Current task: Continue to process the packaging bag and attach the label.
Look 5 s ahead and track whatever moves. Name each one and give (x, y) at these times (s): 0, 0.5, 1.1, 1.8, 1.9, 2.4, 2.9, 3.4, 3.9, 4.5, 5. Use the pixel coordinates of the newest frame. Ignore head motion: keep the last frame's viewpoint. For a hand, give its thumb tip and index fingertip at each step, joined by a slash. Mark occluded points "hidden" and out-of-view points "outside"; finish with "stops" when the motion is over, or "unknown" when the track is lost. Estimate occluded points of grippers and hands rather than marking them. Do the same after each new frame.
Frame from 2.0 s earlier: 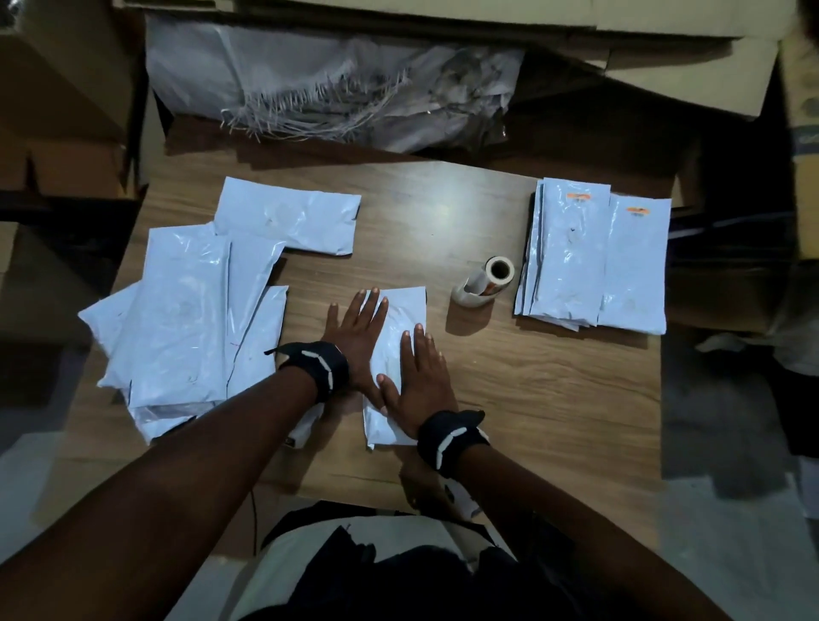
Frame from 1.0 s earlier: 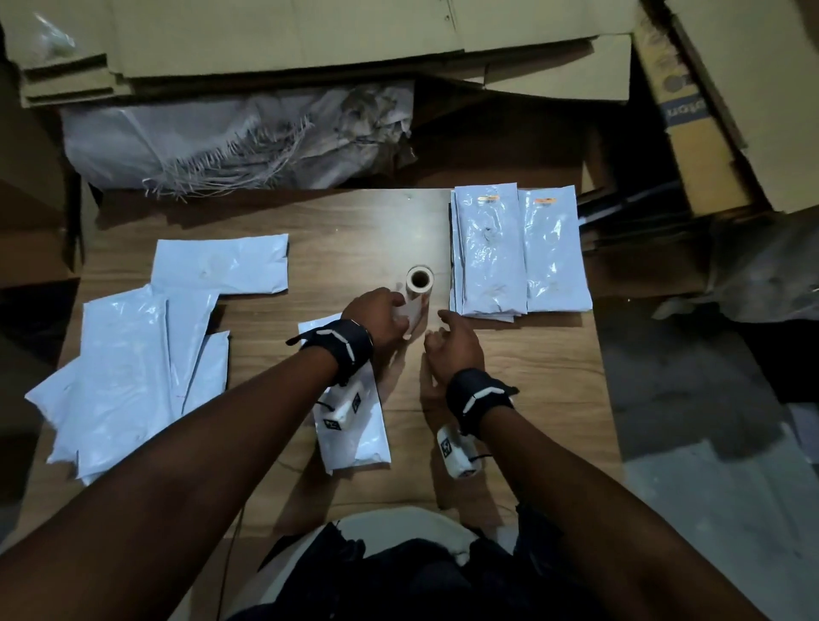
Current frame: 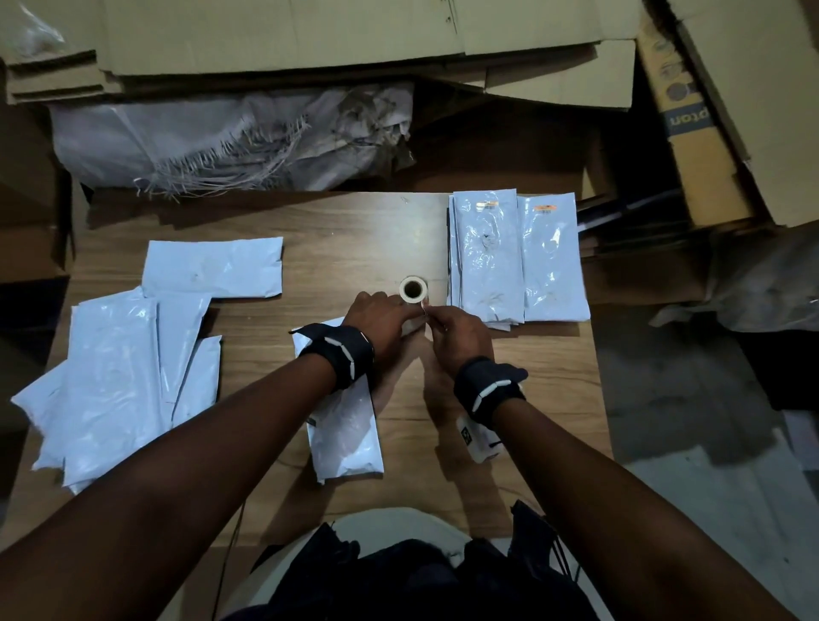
orange and white barcode label: hidden hidden hidden hidden hidden hidden (444, 317) (454, 317) (430, 330) (395, 348) (349, 364)
left hand: (420, 319)/(420, 313) (406, 327)/(417, 308) (402, 323)/(408, 311) (402, 321)/(409, 309) (403, 323)/(415, 308) (402, 320)/(412, 308) (406, 322)/(421, 306) (392, 326)/(407, 312) (406, 332)/(405, 302) (378, 346)/(382, 356) (334, 367)/(336, 374)
right hand: (431, 320)/(422, 307) (432, 320)/(426, 313) (418, 320)/(419, 314) (421, 317)/(420, 313) (423, 317)/(422, 314) (422, 315)/(422, 309) (428, 314)/(428, 313) (438, 314)/(436, 315) (458, 302)/(465, 321) (409, 339)/(423, 347) (364, 357)/(365, 365)

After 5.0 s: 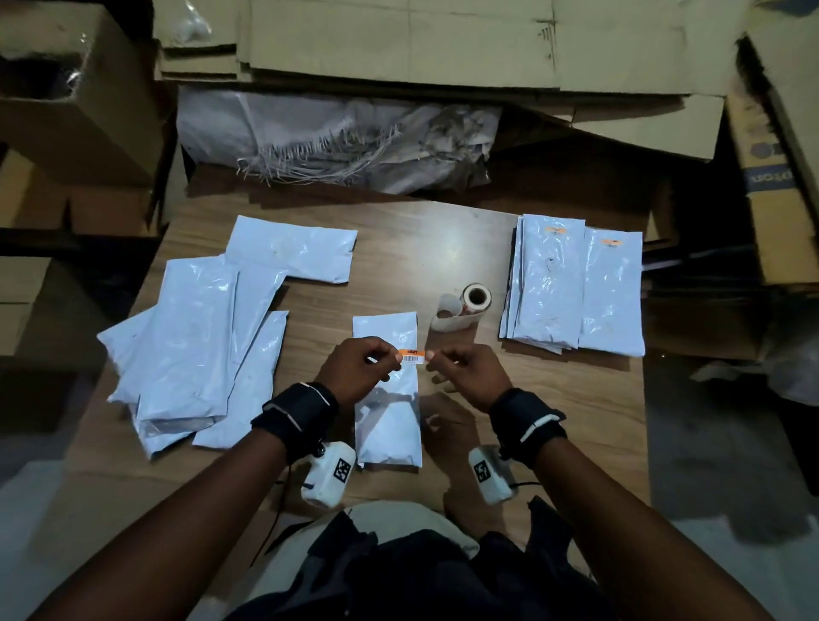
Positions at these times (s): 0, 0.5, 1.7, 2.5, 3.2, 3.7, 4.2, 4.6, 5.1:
white packaging bag: (386, 391) (386, 391) (386, 391) (386, 391) (398, 410) (523, 435) (606, 441) (616, 439) (605, 440)
orange and white barcode label: (412, 356) (386, 342) (384, 341) (389, 340) (399, 357) (529, 380) (604, 387) (610, 387) (603, 386)
left hand: (398, 356)/(398, 363) (373, 338)/(372, 349) (375, 337)/(368, 347) (376, 361)/(371, 327) (389, 409)/(377, 377) (520, 446)/(507, 381) (603, 453)/(591, 397) (623, 472)/(609, 387) (602, 486)/(601, 395)
right hand: (428, 351)/(426, 359) (396, 338)/(398, 349) (387, 332)/(395, 344) (390, 367)/(400, 335) (406, 398)/(426, 367) (535, 431)/(559, 400) (615, 435)/(635, 408) (624, 421)/(642, 393) (594, 434)/(609, 398)

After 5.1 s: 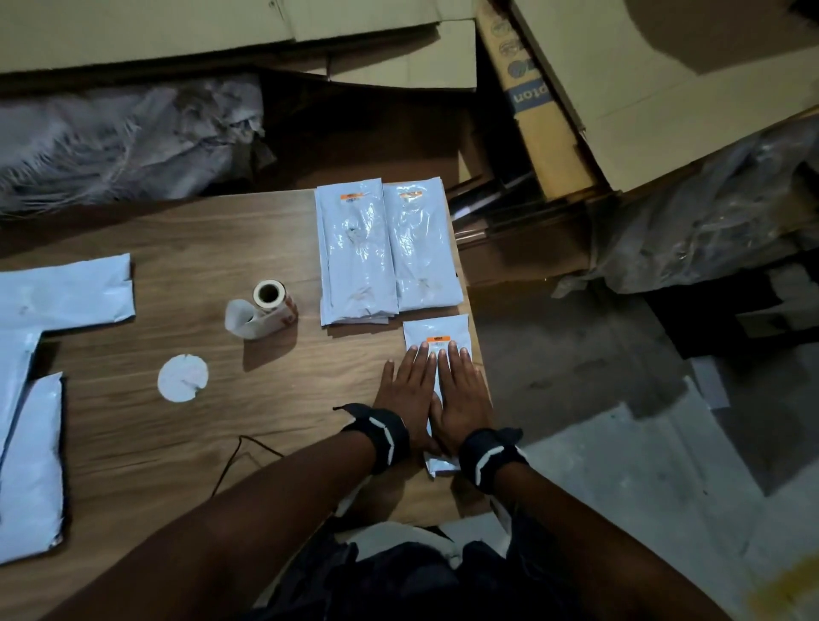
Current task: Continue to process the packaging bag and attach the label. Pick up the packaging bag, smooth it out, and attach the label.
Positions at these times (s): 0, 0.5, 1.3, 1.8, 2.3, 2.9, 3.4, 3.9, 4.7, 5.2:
white packaging bag: outside outside outside outside outside (118, 433) (219, 437) (215, 440) (212, 441) (226, 436)
left hand: (446, 441)/(431, 352) (397, 407)/(390, 337) (116, 467)/(65, 418) outside outside (62, 457)/(84, 451) (176, 473)/(166, 424) (202, 499)/(194, 379) (210, 499)/(189, 379) (242, 369)/(247, 336)
right hand: (432, 392)/(442, 352) (409, 374)/(424, 335) (105, 432)/(133, 372) (109, 462)/(110, 418) (146, 464)/(135, 425) (105, 424)/(118, 429) (217, 428)/(239, 417) (204, 493)/(207, 382) (194, 497)/(205, 382) (265, 353)/(269, 334)

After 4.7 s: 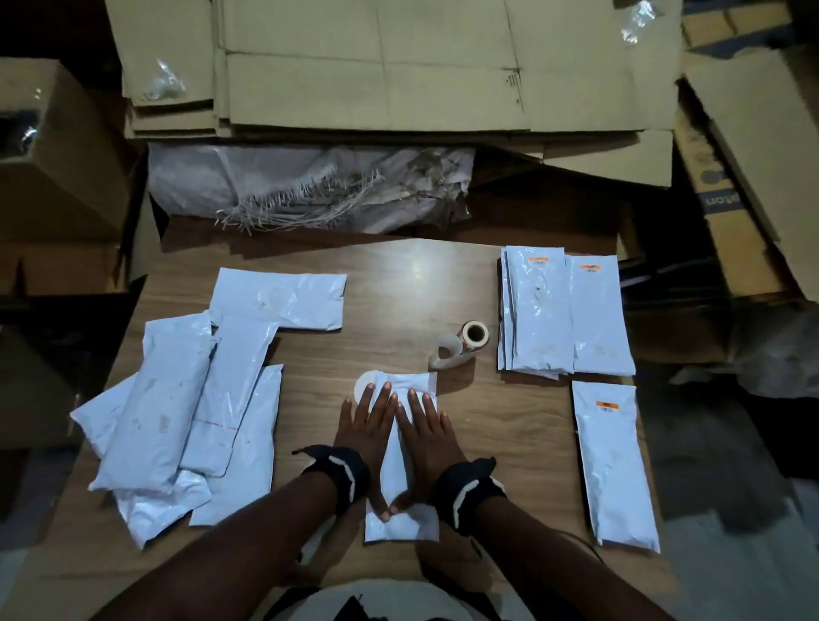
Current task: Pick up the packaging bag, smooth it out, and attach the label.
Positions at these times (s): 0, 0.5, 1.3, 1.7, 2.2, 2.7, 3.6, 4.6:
orange and white barcode label: hidden hidden hidden hidden hidden hidden (508, 387) (419, 424)
left hand: (397, 511)/(389, 394) (459, 397)/(460, 368) (472, 361)/(467, 346) (477, 364)/(475, 351) (475, 364)/(480, 346) (475, 367)/(483, 342) (458, 398)/(462, 373) (401, 429)/(409, 439)
right hand: (384, 505)/(400, 400) (470, 386)/(471, 369) (472, 364)/(474, 357) (479, 367)/(474, 359) (477, 374)/(473, 364) (479, 374)/(473, 371) (498, 380)/(499, 391) (431, 431)/(440, 434)

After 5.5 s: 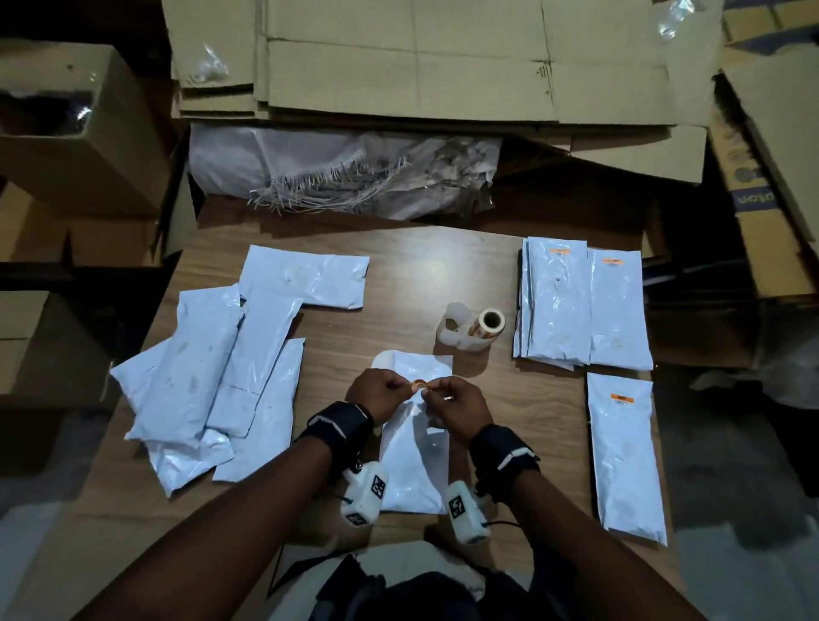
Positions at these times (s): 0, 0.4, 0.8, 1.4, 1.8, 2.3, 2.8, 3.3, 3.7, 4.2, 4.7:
white packaging bag: (416, 433) (416, 433) (416, 433) (416, 433) (416, 433) (414, 436) (414, 434) (413, 434) (423, 435) (448, 439) (528, 441)
orange and white barcode label: (420, 385) (421, 379) (420, 375) (418, 377) (418, 378) (421, 378) (419, 376) (419, 375) (421, 373) (449, 372) (532, 375)
left hand: (416, 387)/(410, 397) (413, 376)/(409, 386) (411, 366)/(405, 381) (406, 373)/(408, 382) (409, 374)/(407, 382) (408, 410)/(413, 376) (410, 407)/(408, 369) (378, 428)/(378, 422) (398, 440)/(414, 391) (424, 446)/(426, 413) (509, 452)/(515, 403)
right hand: (426, 392)/(428, 395) (435, 382)/(432, 381) (431, 375)/(429, 375) (426, 374)/(427, 378) (429, 375)/(432, 376) (424, 412)/(422, 379) (422, 411)/(429, 377) (440, 438)/(453, 425) (450, 449)/(449, 429) (466, 444)/(476, 417) (550, 451)/(556, 415)

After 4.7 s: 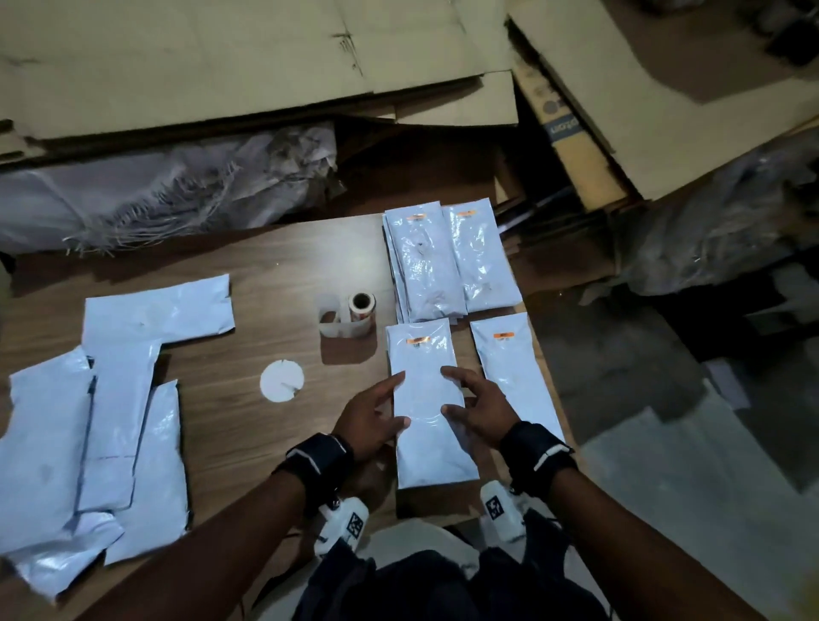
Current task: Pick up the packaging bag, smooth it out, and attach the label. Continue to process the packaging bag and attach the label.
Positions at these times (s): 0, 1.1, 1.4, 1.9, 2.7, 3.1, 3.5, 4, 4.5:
white packaging bag: (429, 403) (460, 397) (459, 398) (459, 398) (447, 380) stops
white packaging bag: (42, 448) (42, 448) (42, 448) (42, 448) (42, 448) (42, 448) (42, 448) (63, 448) (72, 424)
orange and white barcode label: (418, 341) (445, 347) stops
left hand: (407, 421)/(403, 373) (470, 438)/(461, 358) (475, 446)/(458, 363) (475, 446)/(455, 362) (290, 398)/(257, 352) (125, 438)/(70, 404) (34, 449)/outside (51, 452)/(4, 447) (42, 429)/(17, 420)
right hand: (443, 406)/(442, 372) (479, 401)/(499, 350) (478, 404)/(494, 352) (477, 404)/(495, 349) (298, 394)/(303, 335) (161, 426)/(163, 364) (64, 450)/(80, 396) (64, 452)/(95, 430) (68, 417)/(81, 387)

